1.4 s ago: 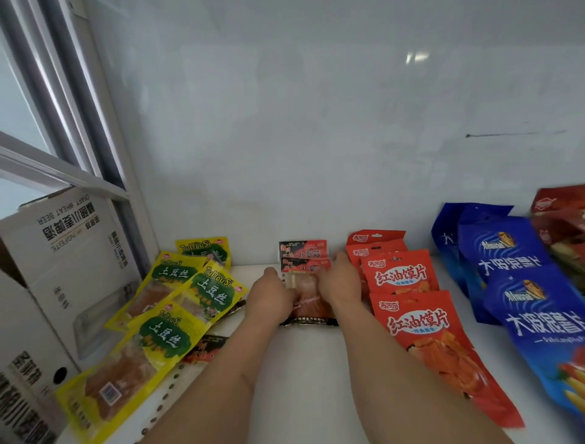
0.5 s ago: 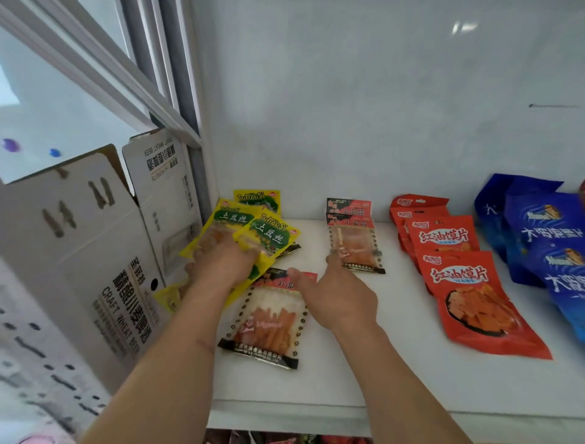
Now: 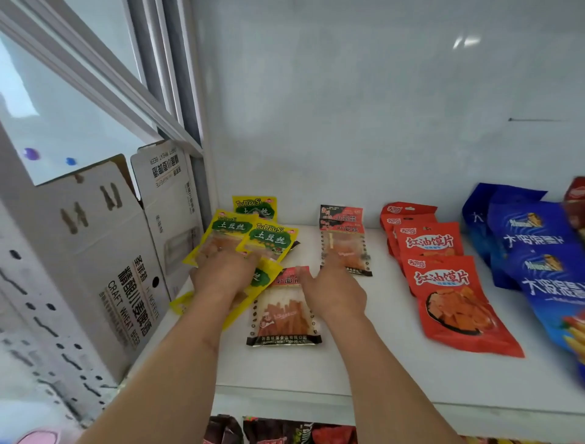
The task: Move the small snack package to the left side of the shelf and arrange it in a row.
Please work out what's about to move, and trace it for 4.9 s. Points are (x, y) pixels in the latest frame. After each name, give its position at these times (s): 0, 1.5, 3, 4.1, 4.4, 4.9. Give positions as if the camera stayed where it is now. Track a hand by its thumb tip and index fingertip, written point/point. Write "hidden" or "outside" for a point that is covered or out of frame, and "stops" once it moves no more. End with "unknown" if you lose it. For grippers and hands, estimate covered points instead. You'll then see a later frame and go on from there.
small clear snack pack with red and black top: (284, 308) (350, 270) (346, 247) stops
small clear snack pack with red and black top: (294, 244) hidden (283, 243) (349, 281) (359, 294) (368, 300)
yellow and green potato shred pack: (229, 295) (217, 300) stops
yellow and green potato shred pack: (261, 249) (274, 240) (257, 237) (264, 248) (264, 248) (269, 249)
left hand: (257, 248)/(226, 240) (294, 246)/(274, 241) (266, 247)/(247, 242) (319, 247)/(300, 242) (333, 259)/(317, 254) (260, 251)/(249, 244)
right hand: (300, 264)/(328, 251) (357, 268)/(372, 269) (288, 240)/(286, 242) (371, 278)/(376, 289) (386, 305)/(399, 282) (324, 266)/(330, 247)

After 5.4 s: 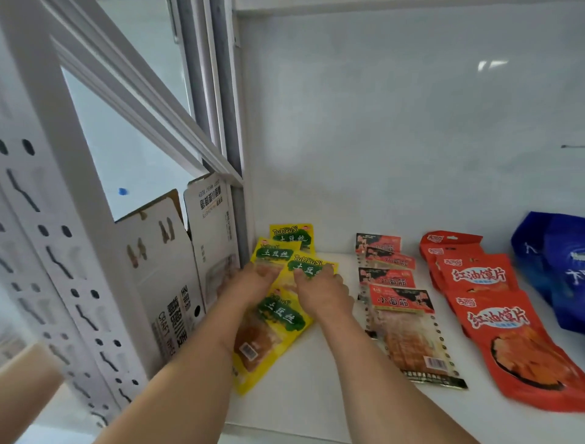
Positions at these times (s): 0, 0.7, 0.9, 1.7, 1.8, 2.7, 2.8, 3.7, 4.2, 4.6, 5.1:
yellow and green potato shred pack: (265, 337) (265, 337) (265, 337) (270, 337) (271, 338) (294, 315) (295, 316) (303, 319) (304, 320) (297, 324) (296, 326)
yellow and green potato shred pack: (272, 256) (276, 247) (284, 246) (303, 247) (302, 247) (301, 246) (301, 246) (284, 246) (286, 247) (294, 248) (292, 245)
left hand: (278, 262)/(258, 272) (285, 250)/(270, 260) (289, 244)/(274, 252) (289, 285)/(266, 277) (290, 296)/(267, 289) (282, 268)/(273, 272) (281, 270)/(278, 274) (308, 290)/(288, 270) (310, 287)/(289, 267) (307, 264)/(280, 264) (301, 265)/(279, 264)
right hand: (298, 266)/(328, 265) (297, 256)/(322, 256) (300, 255)/(323, 257) (314, 253)/(323, 265) (313, 254)/(325, 265) (324, 236)/(329, 256) (320, 237)/(327, 257) (284, 230)/(296, 235) (300, 233)/(307, 237) (305, 213)/(313, 235) (305, 226)/(324, 235)

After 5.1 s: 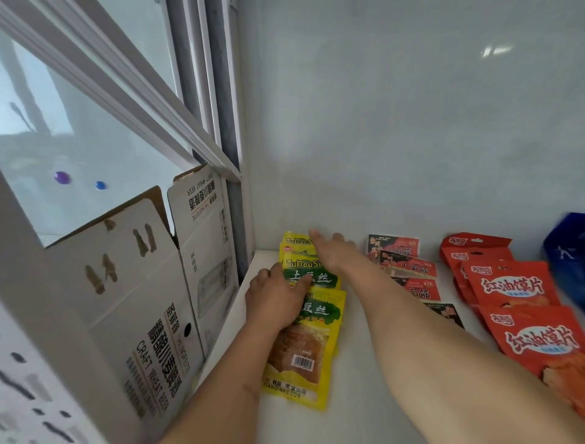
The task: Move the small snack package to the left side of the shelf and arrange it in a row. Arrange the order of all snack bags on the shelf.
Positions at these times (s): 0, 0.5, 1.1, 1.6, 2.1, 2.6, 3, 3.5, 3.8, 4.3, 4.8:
small clear snack pack with red and black top: (409, 268) (409, 268) (409, 268) (409, 268) (409, 268) (394, 267) (383, 268) (371, 263) (369, 264) (376, 262) (387, 261)
small clear snack pack with red and black top: (420, 289) (420, 289) (420, 289) (420, 289) (419, 298) (419, 294) (404, 289) (386, 283) (377, 282) (382, 281) (397, 281)
small clear snack pack with red and black top: (446, 314) (446, 314) (446, 314) (446, 314) (440, 370) (442, 366) (458, 367) (432, 354) (432, 353) (428, 352) (420, 350)
yellow and green potato shred pack: (311, 274) (295, 278) (306, 276) (313, 270) (307, 274) stops
red snack bag: (544, 348) (544, 348) (544, 348) (544, 348) (544, 348) (544, 348) (544, 348) (544, 348) (544, 348) (544, 348) outside
left hand: (308, 272)/(283, 270) (309, 298)/(288, 277) (300, 295)/(281, 282) (329, 281)/(302, 258) (405, 304)/(390, 300) (419, 286)/(383, 282) (449, 334)/(381, 290) (412, 322)/(378, 280) (414, 316)/(378, 285) (414, 320)/(381, 293) (528, 330)/(475, 298)
right hand: (313, 227)/(332, 235) (289, 257)/(297, 255) (340, 240)/(340, 251) (344, 244)/(356, 240) (420, 286)/(420, 279) (421, 246)/(413, 260) (395, 248)/(390, 249) (382, 255)/(378, 262) (386, 266)/(379, 262) (395, 259)/(388, 257) (536, 280)/(539, 266)

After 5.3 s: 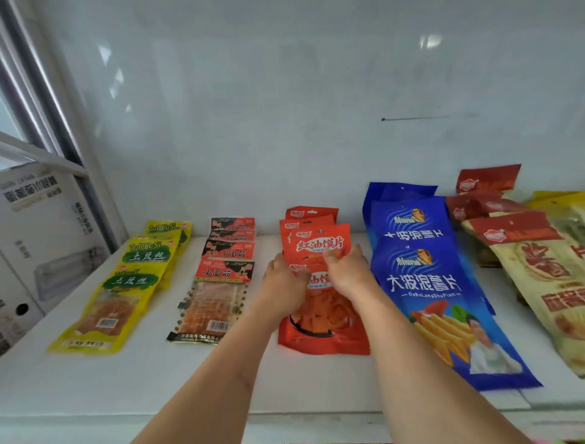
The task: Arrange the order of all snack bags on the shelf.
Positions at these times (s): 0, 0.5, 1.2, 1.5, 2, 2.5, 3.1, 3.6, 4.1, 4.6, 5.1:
red snack bag: (322, 311) (314, 312) (318, 298) (319, 298) (319, 299) (318, 300) (303, 298) stops
red snack bag: (317, 245) (310, 245) (298, 246) (297, 247) (297, 257) (307, 243) stops
red snack bag: (306, 223) (305, 224) (290, 228) (289, 232) (291, 242) (298, 226) stops
blue wavy chips bag: (443, 311) (443, 311) (443, 311) (443, 311) (443, 311) (443, 311) (426, 313) (429, 310) (421, 314) (435, 305) (436, 306)
blue wavy chips bag: (411, 224) (411, 224) (411, 224) (411, 224) (411, 224) (411, 224) (411, 224) (406, 217) (398, 226) (388, 219) (379, 224)
blue wavy chips bag: (400, 192) (400, 192) (400, 192) (400, 192) (400, 192) (400, 192) (400, 192) (400, 192) (395, 194) (392, 193) (390, 201)
left hand: (310, 268)/(292, 262) (301, 233)/(289, 241) (338, 306)/(323, 269) (337, 303)/(322, 269) (335, 302)/(321, 271) (340, 302)/(320, 266) (419, 277)/(369, 261) (410, 252)/(384, 251) (395, 245)/(379, 243) (422, 252)/(389, 223) (464, 303)/(419, 274)
right hand: (323, 246)/(343, 249) (315, 235)/(327, 238) (292, 218)/(300, 226) (285, 222)/(295, 233) (282, 243)/(299, 236) (317, 216)/(325, 201) (440, 251)/(466, 242) (435, 225)/(446, 229) (418, 237)/(423, 236) (411, 211)/(427, 186) (389, 229)/(389, 219)

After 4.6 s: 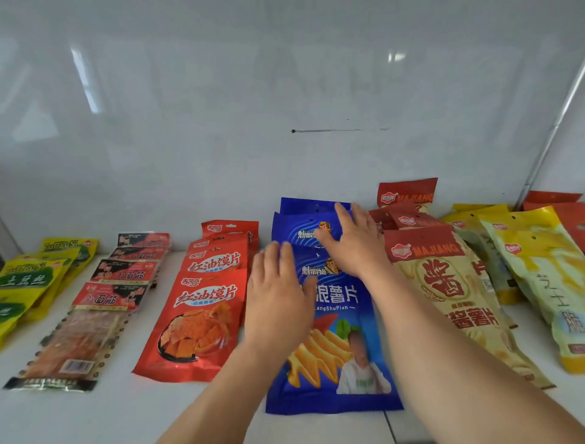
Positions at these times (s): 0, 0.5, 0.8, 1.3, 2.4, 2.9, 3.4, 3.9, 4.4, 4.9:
blue wavy chips bag: (331, 330) (335, 330) (332, 328) (331, 327) (294, 321) stops
beige and red Majiang chips bag: (457, 298) (457, 298) (457, 298) (457, 298) (455, 313) (446, 314) (449, 319) (454, 324) (464, 318) (452, 310)
beige and red Majiang chips bag: (416, 220) (416, 220) (416, 220) (416, 220) (416, 220) (417, 222) (417, 226) (415, 229) (391, 235) (389, 228)
beige and red Majiang chips bag: (381, 218) (381, 218) (381, 218) (381, 218) (381, 218) (410, 207) (411, 213) (414, 213) (390, 221) (388, 223)
beige and red Majiang chips bag: (407, 193) (407, 193) (407, 193) (407, 193) (407, 193) (407, 190) (410, 199) (410, 207) stops
left hand: (315, 273)/(288, 242) (343, 332)/(323, 295) (347, 330)/(320, 294) (344, 320)/(320, 284) (442, 252)/(379, 254) (419, 239)/(409, 245) (419, 240)/(412, 249) (425, 233)/(379, 234) (476, 297)/(439, 263) (468, 294)/(432, 264)
right hand: (317, 228)/(339, 200) (300, 246)/(309, 233) (302, 248)/(310, 236) (322, 241)/(327, 220) (466, 225)/(467, 234) (445, 222)/(447, 232) (438, 234)/(430, 248) (441, 215)/(454, 216) (402, 228)/(405, 223) (400, 222)/(393, 232)

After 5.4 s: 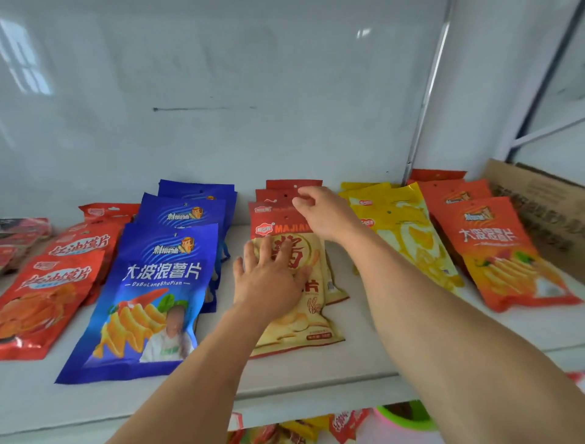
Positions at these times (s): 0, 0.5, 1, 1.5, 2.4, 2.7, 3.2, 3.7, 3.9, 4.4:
yellow cheese crisps bag: (411, 245) (420, 269) (421, 268) (406, 271) (423, 272) (417, 273) (411, 271) (418, 276) (400, 275) (400, 275)
yellow cheese crisps bag: (384, 197) (384, 197) (387, 200) (381, 203) (355, 212) (349, 214) (354, 210) (376, 206) stops
yellow cheese crisps bag: (358, 190) (358, 190) (358, 190) (374, 190) (352, 197) (354, 196) (358, 193) (365, 192) stops
orange wavy chips bag: (503, 252) (503, 252) (503, 252) (503, 252) (503, 252) (503, 252) (503, 252) (503, 252) (491, 255) (463, 260)
left hand: (307, 261)/(287, 234) (403, 232)/(350, 221) (395, 232)/(360, 236) (376, 198)/(369, 206) (433, 270)/(401, 242) (430, 269)/(397, 241) (428, 269)/(398, 242) (441, 254)/(400, 219) (515, 237)/(460, 210) (482, 232)/(441, 231)
right hand: (295, 196)/(299, 188) (414, 206)/(428, 200) (412, 218)/(431, 213) (396, 214)/(414, 204) (368, 201)/(370, 194) (360, 206)/(362, 204) (368, 201)/(369, 196) (456, 195)/(455, 183) (509, 202)/(509, 195) (496, 222)/(497, 219)

